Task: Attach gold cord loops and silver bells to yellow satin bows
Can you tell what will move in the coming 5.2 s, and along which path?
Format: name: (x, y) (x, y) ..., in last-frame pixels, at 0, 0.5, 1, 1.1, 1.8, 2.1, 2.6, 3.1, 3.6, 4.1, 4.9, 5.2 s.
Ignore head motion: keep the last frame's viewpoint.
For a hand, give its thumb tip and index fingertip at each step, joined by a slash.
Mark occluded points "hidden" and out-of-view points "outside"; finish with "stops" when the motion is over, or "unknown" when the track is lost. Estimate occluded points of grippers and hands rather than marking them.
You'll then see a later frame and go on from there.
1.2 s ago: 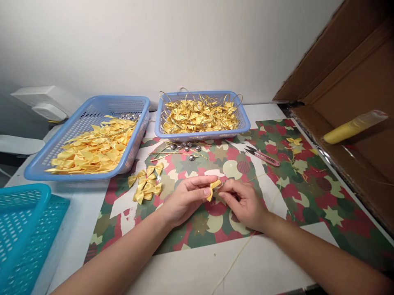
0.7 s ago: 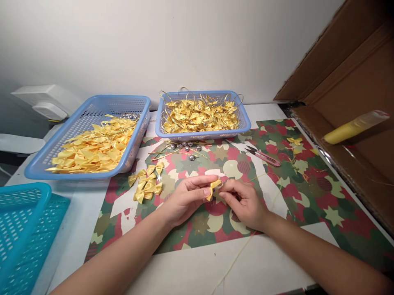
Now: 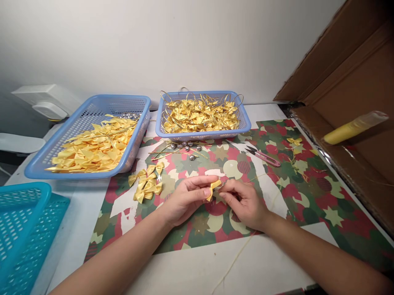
yellow satin bow: (213, 188) (214, 190) (213, 189) (213, 190) (215, 192) (213, 190) (215, 191) (217, 193) (217, 192) (217, 193) (215, 191) (221, 194)
left hand: (213, 193)/(217, 179) (215, 194)/(218, 181) (214, 193)/(217, 180) (214, 193)/(217, 180) (217, 196)/(219, 184) (216, 194)/(211, 186) (215, 195)/(217, 186) (218, 198)/(219, 186) (217, 198)/(219, 186) (218, 198)/(218, 186) (216, 198)/(215, 187) (220, 199)/(220, 186)

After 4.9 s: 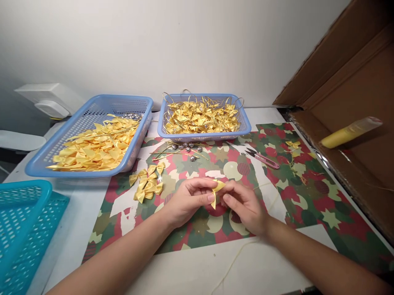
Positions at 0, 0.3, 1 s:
yellow satin bow: (216, 192) (221, 195) (223, 204)
left hand: (217, 198)/(216, 187) (220, 199)/(220, 187) (231, 204)/(234, 189)

